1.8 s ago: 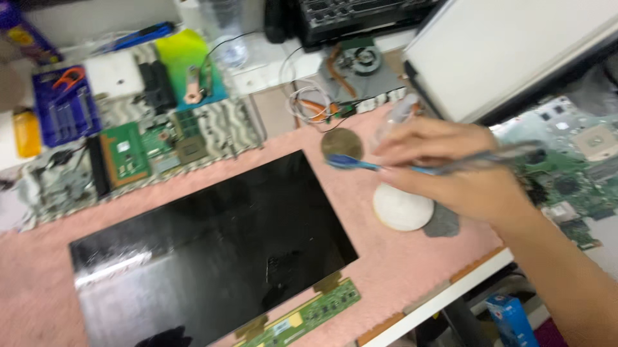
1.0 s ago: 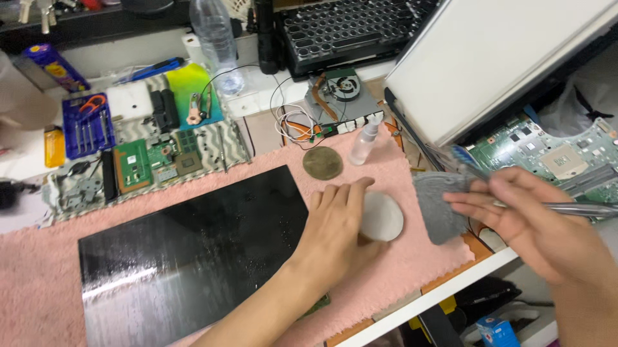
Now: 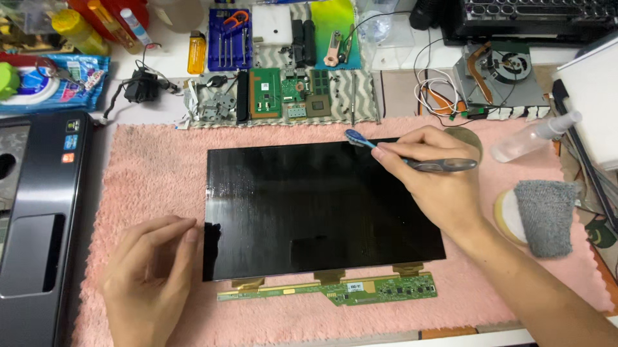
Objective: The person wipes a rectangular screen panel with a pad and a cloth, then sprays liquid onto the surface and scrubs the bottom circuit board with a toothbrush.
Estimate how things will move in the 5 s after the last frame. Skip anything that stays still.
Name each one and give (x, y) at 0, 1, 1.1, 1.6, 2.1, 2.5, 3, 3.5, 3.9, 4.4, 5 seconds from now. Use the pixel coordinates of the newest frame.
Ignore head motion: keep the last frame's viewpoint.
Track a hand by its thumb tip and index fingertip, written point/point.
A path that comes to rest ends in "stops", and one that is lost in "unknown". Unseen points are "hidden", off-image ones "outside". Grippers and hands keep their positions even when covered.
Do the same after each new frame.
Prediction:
blue and gray toothbrush: (413, 162) (422, 145) (433, 151) (470, 166) (461, 165) (437, 200) (437, 229) (456, 303) (462, 200) (498, 329) (491, 312)
black screen panel with green circuit board: (321, 212) (321, 212) (321, 212) (323, 210) (314, 211) (298, 215) (296, 215) (295, 213) (293, 214) (294, 220) (294, 220)
left hand: (191, 231)/(191, 223) (260, 280)/(254, 272) (306, 303)/(297, 294) (300, 287)/(297, 284) (277, 308)/(278, 280) (246, 302)/(249, 287) (270, 301)/(261, 280) (270, 303)/(262, 277) (261, 299)/(258, 278) (277, 338)/(277, 311) (195, 299)/(179, 285)
right hand: (378, 151)/(378, 145) (393, 152)/(393, 141) (399, 155)/(400, 144) (429, 164)/(428, 154) (417, 162)/(418, 151) (403, 203)/(399, 187) (408, 232)/(401, 220) (423, 298)/(413, 287) (433, 202)/(431, 187) (445, 309)/(439, 297) (457, 295)/(446, 308)

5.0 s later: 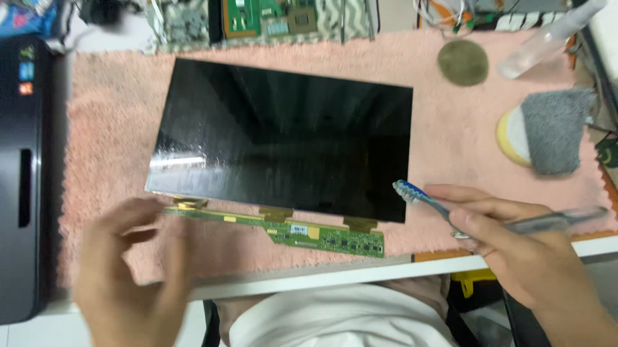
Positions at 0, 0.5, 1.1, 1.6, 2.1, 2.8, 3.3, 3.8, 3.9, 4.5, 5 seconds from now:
blue and gray toothbrush: (492, 227) (478, 194) (469, 157) (472, 213) (444, 244) (460, 244) (465, 249) (449, 250) (462, 248) (454, 245) (440, 250)
black screen panel with green circuit board: (285, 142) (285, 145) (280, 129) (277, 119) stops
left hand: (183, 223)/(165, 209) (171, 203)/(140, 168) (166, 201)/(132, 168) (284, 238)/(275, 235) (330, 245)/(321, 219) (325, 247)/(321, 223) (330, 247)/(323, 220) (330, 245)/(328, 216) (332, 247)/(328, 215) (347, 264)/(326, 214) (347, 265)/(326, 215)
right hand: (457, 216)/(446, 229) (466, 173)/(473, 198) (457, 140)/(424, 154) (430, 206)/(427, 200) (415, 224)/(409, 217) (426, 227)/(413, 215) (425, 226)/(417, 221) (416, 222)/(409, 217) (421, 221)/(414, 218) (416, 220)/(408, 216) (406, 229)/(392, 222)

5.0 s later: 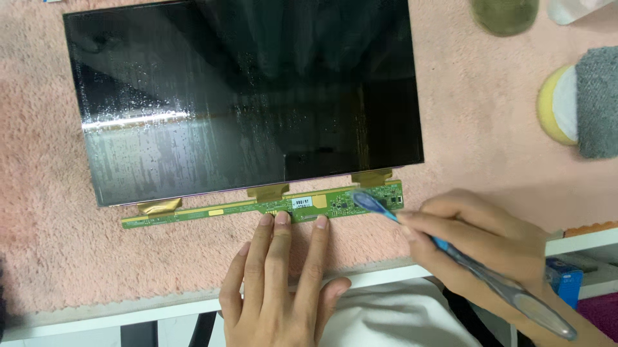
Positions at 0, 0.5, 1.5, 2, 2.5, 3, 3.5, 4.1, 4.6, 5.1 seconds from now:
blue and gray toothbrush: (458, 255) (476, 246) (438, 253) (460, 249) (430, 263) (477, 248) (464, 264) (398, 264) (389, 267) (390, 270)
left hand: (348, 285)/(320, 217) (345, 280)/(319, 218) (341, 279)/(318, 218) (340, 276)/(319, 217) (344, 273)/(314, 218) (343, 270)/(314, 217) (341, 270)/(312, 217) (310, 270)/(270, 221) (292, 271)/(246, 216) (292, 265)/(250, 214)
right hand: (416, 227)/(400, 219) (423, 222)/(410, 216) (396, 226)/(380, 216) (405, 223)/(388, 217) (382, 227)/(371, 213) (423, 226)/(407, 220) (422, 224)/(412, 218) (359, 245)/(350, 230) (342, 245)/(335, 233) (351, 237)/(342, 232)

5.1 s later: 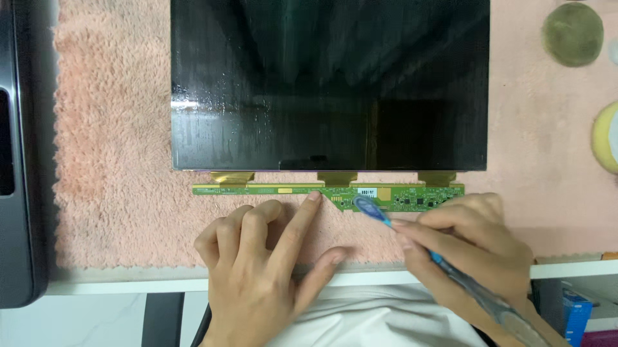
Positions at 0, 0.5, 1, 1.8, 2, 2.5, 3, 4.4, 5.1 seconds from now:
blue and gray toothbrush: (448, 269) (462, 259) (425, 255) (460, 225) (396, 217) (325, 195) (302, 199) (318, 199) (345, 203)
left hand: (347, 255)/(313, 199) (333, 237)/(317, 198) (331, 241)/(308, 203) (320, 247)/(300, 212) (326, 258)/(308, 213) (330, 260)/(325, 211) (312, 244)/(322, 216) (331, 279)/(325, 219) (325, 275)/(326, 228)
right hand: (406, 234)/(401, 227) (404, 225)/(390, 220) (374, 223)/(367, 221) (397, 201)/(389, 183) (336, 199)/(323, 186) (274, 191)/(270, 192) (264, 192)/(253, 196) (269, 192)/(255, 189) (287, 189)/(280, 202)

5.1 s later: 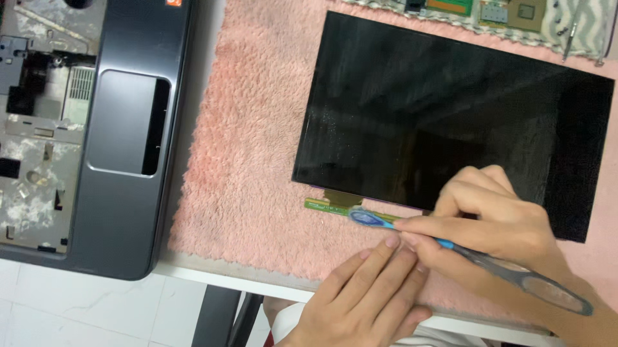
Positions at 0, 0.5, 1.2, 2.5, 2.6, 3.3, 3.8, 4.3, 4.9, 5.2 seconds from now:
blue and gray toothbrush: (465, 252) (429, 241) (439, 241) (433, 245) (469, 255) (542, 309) (537, 315) (529, 309) (537, 314) (534, 310)
left hand: (431, 316)/(425, 267) (425, 310)/(417, 300) (419, 306)/(417, 298) (425, 308)/(424, 294) (428, 315)/(429, 292) (429, 302)/(410, 259) (429, 298)/(411, 259) (428, 296)/(411, 258) (426, 296)/(421, 255) (413, 292)/(424, 258)
right hand: (398, 222)/(393, 233) (376, 224)/(373, 227) (382, 227)/(372, 216) (381, 221)/(369, 220) (411, 231)/(405, 230) (476, 261)/(467, 262) (478, 271)/(468, 269) (476, 266)/(472, 272) (485, 273)/(465, 264) (478, 273)/(467, 266)

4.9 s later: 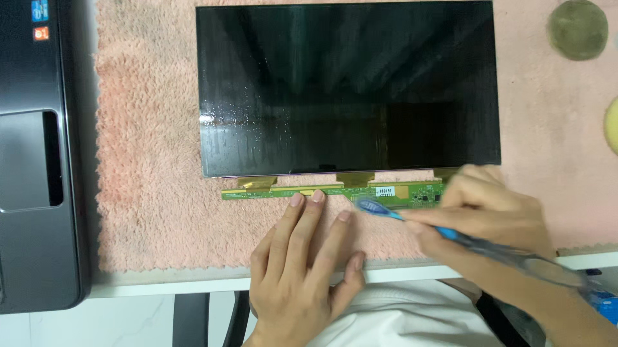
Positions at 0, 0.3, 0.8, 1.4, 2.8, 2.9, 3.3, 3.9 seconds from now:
blue and gray toothbrush: (467, 240) (462, 237) (454, 240) (449, 246) (523, 245) (510, 241) (494, 249) (508, 236)
left hand: (358, 251)/(347, 213) (346, 251)/(350, 216) (353, 249)/(349, 218) (352, 247)/(348, 218) (377, 257)/(351, 198) stops
right hand: (418, 215)/(396, 211) (410, 216)/(396, 213) (410, 217)/(392, 208) (404, 219)/(386, 214) (458, 228)/(449, 210) (458, 215)/(448, 206) (444, 218)/(434, 207) (459, 217)/(448, 208)

